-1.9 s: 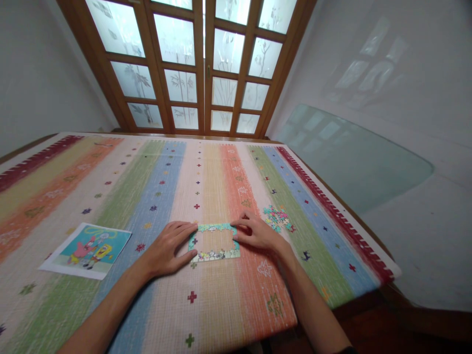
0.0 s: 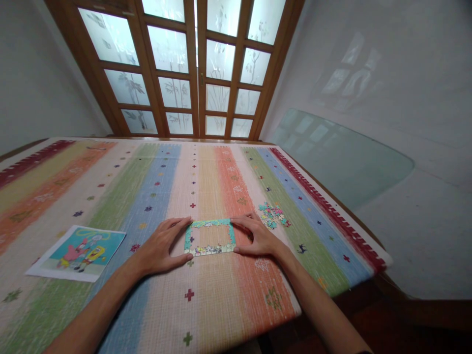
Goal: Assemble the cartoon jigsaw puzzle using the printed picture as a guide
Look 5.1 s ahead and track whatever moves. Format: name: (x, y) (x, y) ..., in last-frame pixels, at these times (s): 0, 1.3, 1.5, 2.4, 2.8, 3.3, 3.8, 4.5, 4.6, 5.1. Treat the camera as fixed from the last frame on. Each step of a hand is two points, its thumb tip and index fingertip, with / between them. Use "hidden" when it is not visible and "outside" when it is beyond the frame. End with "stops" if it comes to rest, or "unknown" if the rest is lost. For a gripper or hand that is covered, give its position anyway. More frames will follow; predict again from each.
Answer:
light blue jigsaw piece: hidden hidden hidden (272, 212) (270, 212) (222, 231) (213, 225) (209, 227) stops
left hand: (189, 253)/(192, 219) (189, 253)/(194, 221) (189, 253)/(194, 221) (188, 255)/(194, 221) (188, 255)/(195, 223) (188, 258)/(195, 226) stops
right hand: (234, 252)/(228, 223) (270, 211)/(260, 210) (277, 210)/(270, 212) (275, 219)/(274, 218) (272, 212)/(272, 212) (223, 234)/(220, 229) (217, 230)/(206, 227) (211, 231)/(207, 233) (212, 232)/(205, 236) (212, 234)/(212, 235)

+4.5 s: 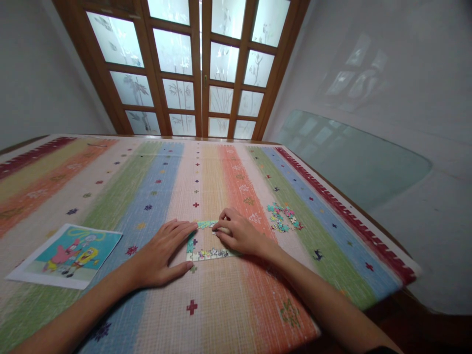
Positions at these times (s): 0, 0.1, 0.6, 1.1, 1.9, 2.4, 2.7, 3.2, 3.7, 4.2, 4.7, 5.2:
right hand: (216, 233)/(212, 235) (217, 233)/(210, 238) (217, 236)/(217, 237) (215, 234)/(216, 234) (218, 236)/(216, 236) (215, 236)/(215, 235) (216, 232)/(214, 231) (213, 232)/(216, 234) (214, 234)/(214, 231) (240, 252)/(228, 222) (236, 252)/(226, 224) (234, 242)/(227, 223)

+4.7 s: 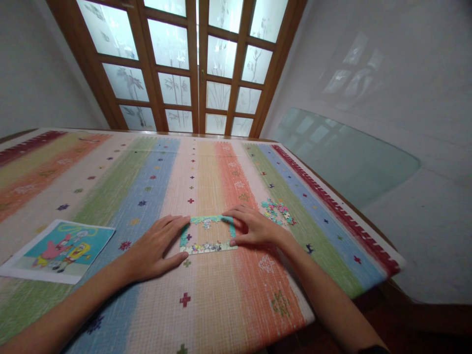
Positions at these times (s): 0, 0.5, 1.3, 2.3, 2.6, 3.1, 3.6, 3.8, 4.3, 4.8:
turquoise jigsaw piece: hidden hidden (271, 213) (230, 218) (209, 221) stops
right hand: (230, 246)/(220, 219) (228, 237)/(221, 218) (278, 221)/(272, 220) (230, 220)/(229, 221) (211, 224)/(208, 225) (210, 227)/(207, 225) (211, 225)/(207, 224) (210, 226)/(208, 224) (210, 225)/(210, 226) (212, 222)/(210, 224)

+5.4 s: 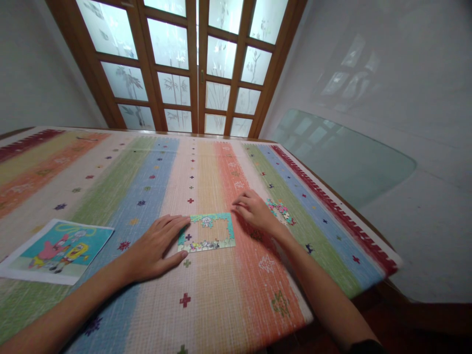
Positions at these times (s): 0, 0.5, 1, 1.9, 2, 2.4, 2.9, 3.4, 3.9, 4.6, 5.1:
multicolored jigsaw piece: hidden hidden hidden (270, 212) (269, 212) (241, 210) (217, 229) (216, 232) (216, 225) (212, 228) (205, 236)
right hand: (235, 206)/(232, 209) (273, 211)/(270, 213) (270, 211)/(271, 212) (267, 214)/(274, 211) (266, 212)/(274, 211) (239, 209)/(240, 210) (219, 227)/(215, 228) (220, 232)/(213, 240) (220, 229)/(211, 226) (217, 229)/(211, 227) (207, 238)/(203, 236)

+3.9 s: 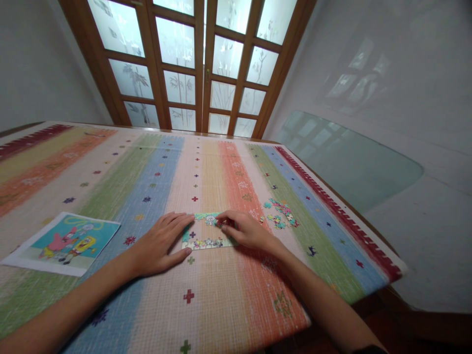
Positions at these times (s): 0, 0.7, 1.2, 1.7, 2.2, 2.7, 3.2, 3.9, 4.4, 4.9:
multicolored jigsaw piece: (220, 224) (216, 227) (208, 235) stops
right hand: (224, 229)/(215, 224) (221, 228)/(215, 226) (211, 236)/(207, 235) (212, 236)/(205, 243) (217, 238)/(208, 244) (216, 241)/(208, 245) (213, 244)/(209, 247) (212, 244)/(209, 244) (215, 240)/(209, 237) (212, 246)/(206, 244)

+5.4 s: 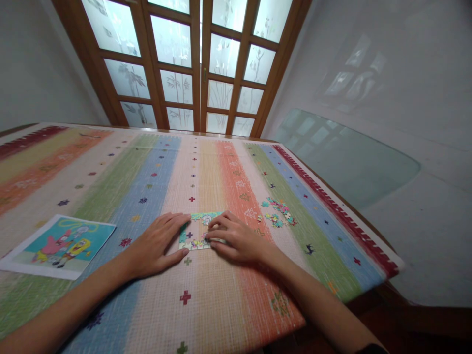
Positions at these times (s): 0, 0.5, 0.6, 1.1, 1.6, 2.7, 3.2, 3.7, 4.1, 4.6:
multicolored jigsaw piece: hidden hidden hidden hidden (271, 210) (210, 234) stops
right hand: (212, 244)/(205, 242) (225, 247)/(215, 222) (234, 224)/(229, 214) (280, 210)/(277, 211) (271, 210)/(272, 211) (213, 236)/(209, 234) (215, 235)/(212, 237) (214, 235)/(211, 237) (214, 235)/(212, 237) (246, 206)/(243, 207)

